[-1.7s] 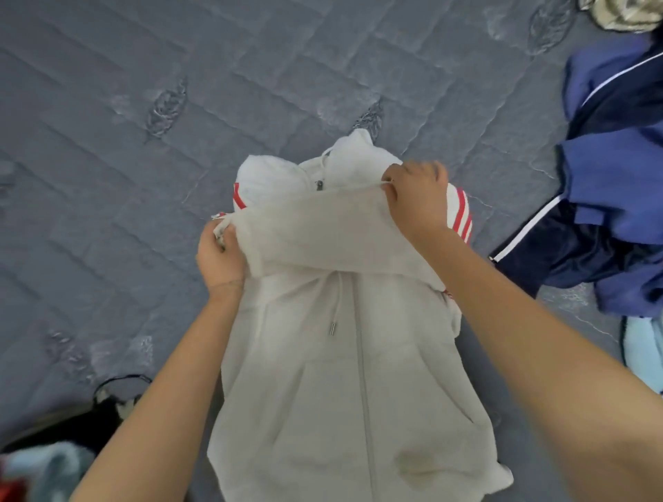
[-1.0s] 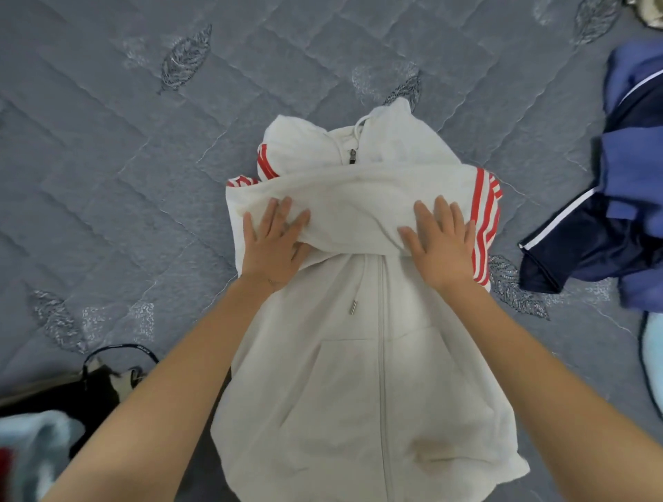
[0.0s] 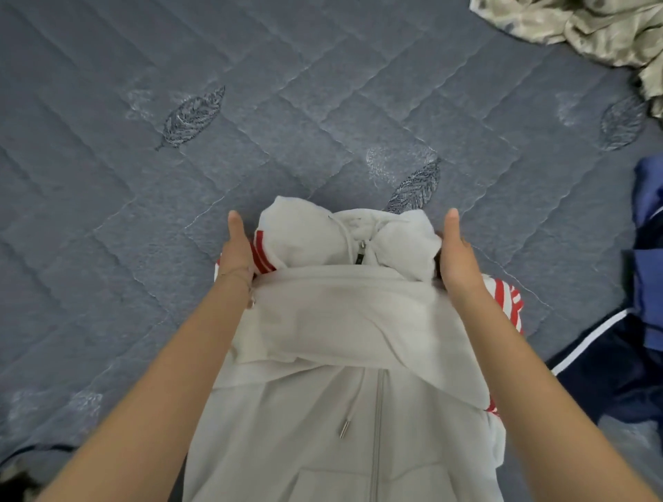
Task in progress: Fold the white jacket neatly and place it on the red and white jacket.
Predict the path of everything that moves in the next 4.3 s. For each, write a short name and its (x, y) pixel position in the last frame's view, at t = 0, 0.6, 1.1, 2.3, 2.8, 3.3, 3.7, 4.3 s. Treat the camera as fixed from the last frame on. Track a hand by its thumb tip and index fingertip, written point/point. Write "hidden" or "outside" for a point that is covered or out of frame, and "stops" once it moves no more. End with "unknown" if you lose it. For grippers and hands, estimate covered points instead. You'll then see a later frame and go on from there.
white hooded jacket with red stripes: (354, 378) (354, 382) (349, 358) (362, 384) (366, 388) (367, 385) (362, 385) (355, 380)
left hand: (236, 208)/(258, 235) (315, 238)/(313, 246) (283, 193)/(273, 154) (331, 249)/(318, 226) (313, 214)/(315, 205) (372, 222)/(359, 222) (379, 212)/(368, 197) (304, 165)/(313, 161)
right hand: (448, 208)/(413, 233) (383, 234)/(397, 239) (421, 161)/(439, 172) (391, 265)/(399, 260) (426, 224)/(437, 232) (407, 243)/(418, 233) (364, 237)/(377, 236) (374, 204)/(387, 225)

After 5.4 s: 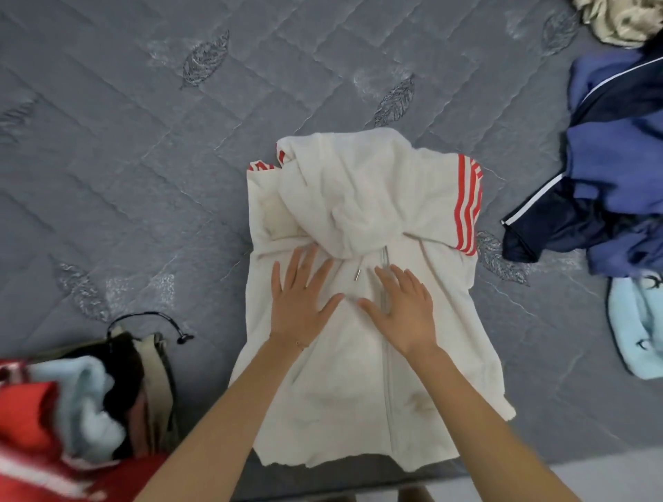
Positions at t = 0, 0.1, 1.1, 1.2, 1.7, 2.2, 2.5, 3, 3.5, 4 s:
white hooded jacket with red stripes: (365, 300) (362, 301) (366, 308) (367, 309) (375, 293) (367, 220) (362, 187) (357, 197) (351, 195) (350, 181)
left hand: (342, 291)/(328, 256) (335, 314)/(319, 280) (291, 439)/(274, 437) (298, 444)/(287, 435) (289, 322)/(259, 320) (267, 169)/(241, 179) (250, 122)/(234, 138) (338, 172)/(316, 147) (381, 202)/(367, 164) (408, 189)/(385, 162)
right hand: (360, 296)/(378, 266) (364, 317)/(384, 285) (452, 429)/(470, 395) (450, 433)/(458, 408) (437, 328)/(447, 310) (471, 163)/(478, 159) (475, 96)/(458, 102) (423, 175)/(450, 158) (430, 171)/(448, 166) (417, 155)/(434, 131)

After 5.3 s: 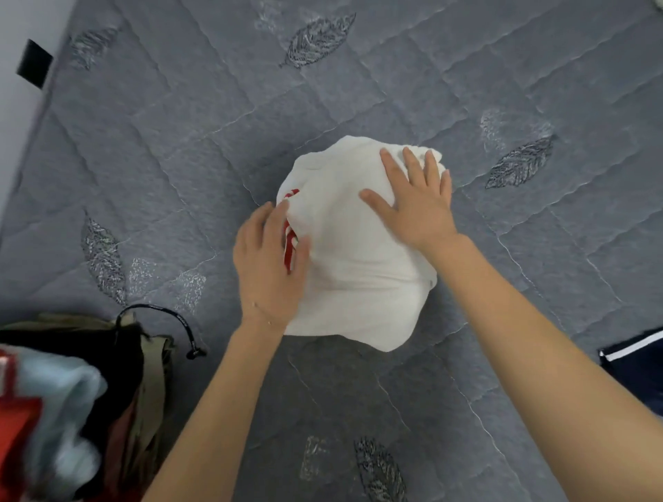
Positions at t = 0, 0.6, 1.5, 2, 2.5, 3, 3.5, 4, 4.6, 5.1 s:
white hooded jacket with red stripes: (357, 246) (361, 243) (388, 350) (382, 351) (383, 350) (370, 435) outside hidden outside outside
left hand: (302, 231)/(280, 201) (343, 282)/(316, 237) (309, 322)/(292, 316) (282, 357)/(274, 381) (315, 350)/(315, 336) (277, 464)/(287, 425) unknown
right hand: (364, 191)/(385, 152) (357, 190)/(378, 145) (449, 385)/(462, 386) (487, 403)/(472, 424) (442, 385)/(457, 362) (464, 483)/(437, 440) unknown

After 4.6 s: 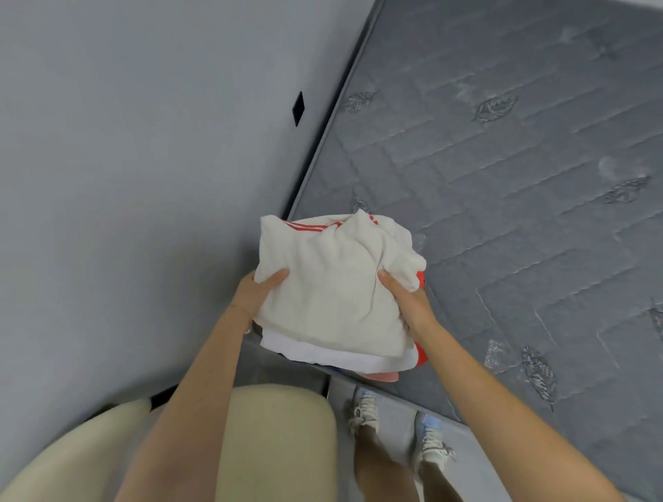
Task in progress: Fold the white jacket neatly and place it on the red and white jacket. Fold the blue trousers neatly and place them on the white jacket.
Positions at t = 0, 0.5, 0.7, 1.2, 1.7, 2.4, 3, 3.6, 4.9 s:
white hooded jacket with red stripes: (334, 282) (343, 293) (340, 287) (381, 294) stops
left hand: (290, 268)/(278, 270) (292, 273)/(280, 273) (288, 269)/(261, 257) (446, 281)/(416, 230) outside outside outside outside outside
right hand: (381, 270)/(387, 269) (391, 283)/(399, 282) (391, 281)/(401, 275) (527, 327)/(559, 286) outside outside outside outside outside

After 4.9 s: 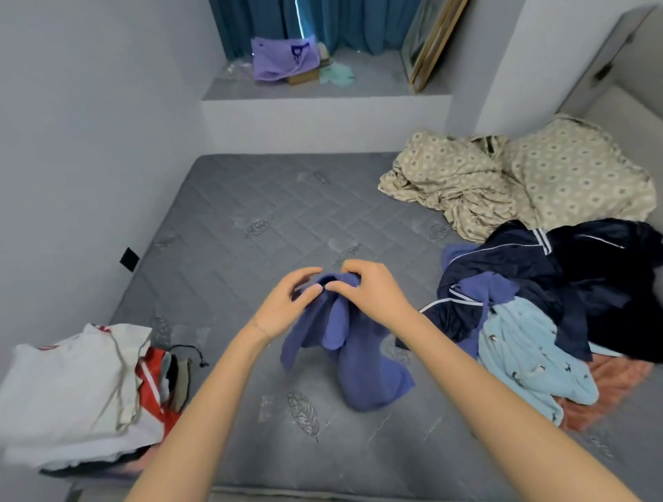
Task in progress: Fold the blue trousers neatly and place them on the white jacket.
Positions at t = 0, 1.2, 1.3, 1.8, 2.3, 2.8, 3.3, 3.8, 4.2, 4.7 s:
blue trousers: (352, 347) (245, 284) (237, 283) (242, 231) (256, 230) (267, 249) (254, 259) (244, 284) (255, 283) (257, 278)
left hand: (319, 289)/(322, 276) (135, 179)/(143, 182) (129, 175)/(135, 179) (94, 75)/(91, 97) (131, 134)/(137, 136) (168, 135)/(178, 140) (168, 173)/(179, 172) (240, 196)/(242, 180) (238, 196)/(256, 184) (246, 189)/(254, 191)
right hand: (330, 282)/(355, 288) (280, 240)/(285, 250) (271, 224)/(274, 231) (250, 115)/(250, 105) (296, 83)/(293, 107) (301, 114)/(300, 134) (302, 147)/(292, 152) (238, 169)/(216, 185) (271, 175)/(264, 181) (273, 194)/(271, 199)

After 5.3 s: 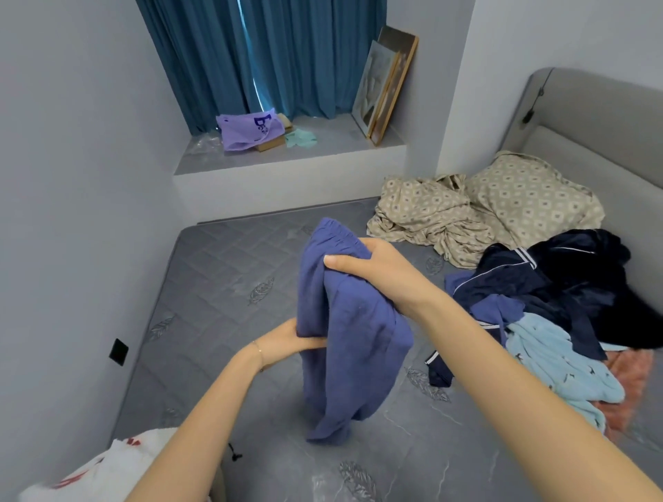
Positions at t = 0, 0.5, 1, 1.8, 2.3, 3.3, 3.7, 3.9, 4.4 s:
blue trousers: (350, 342) (358, 352) (437, 375) (428, 379) (418, 382) (393, 387) (395, 387) (395, 385) (384, 373)
left hand: (335, 338)/(335, 316) (319, 328)/(320, 334) (402, 359)/(402, 358) (413, 358)/(408, 349) (371, 384)/(365, 367) (295, 392)/(298, 399) (317, 416)/(304, 395) (300, 404)/(298, 401) (294, 368)/(282, 363)
right hand: (323, 260)/(327, 265) (418, 304)/(420, 309) (491, 353)/(498, 365) (486, 361)/(493, 347) (408, 378)/(411, 356) (381, 390)/(382, 389) (373, 372)/(376, 379) (373, 364)/(373, 369) (365, 347)/(368, 337)

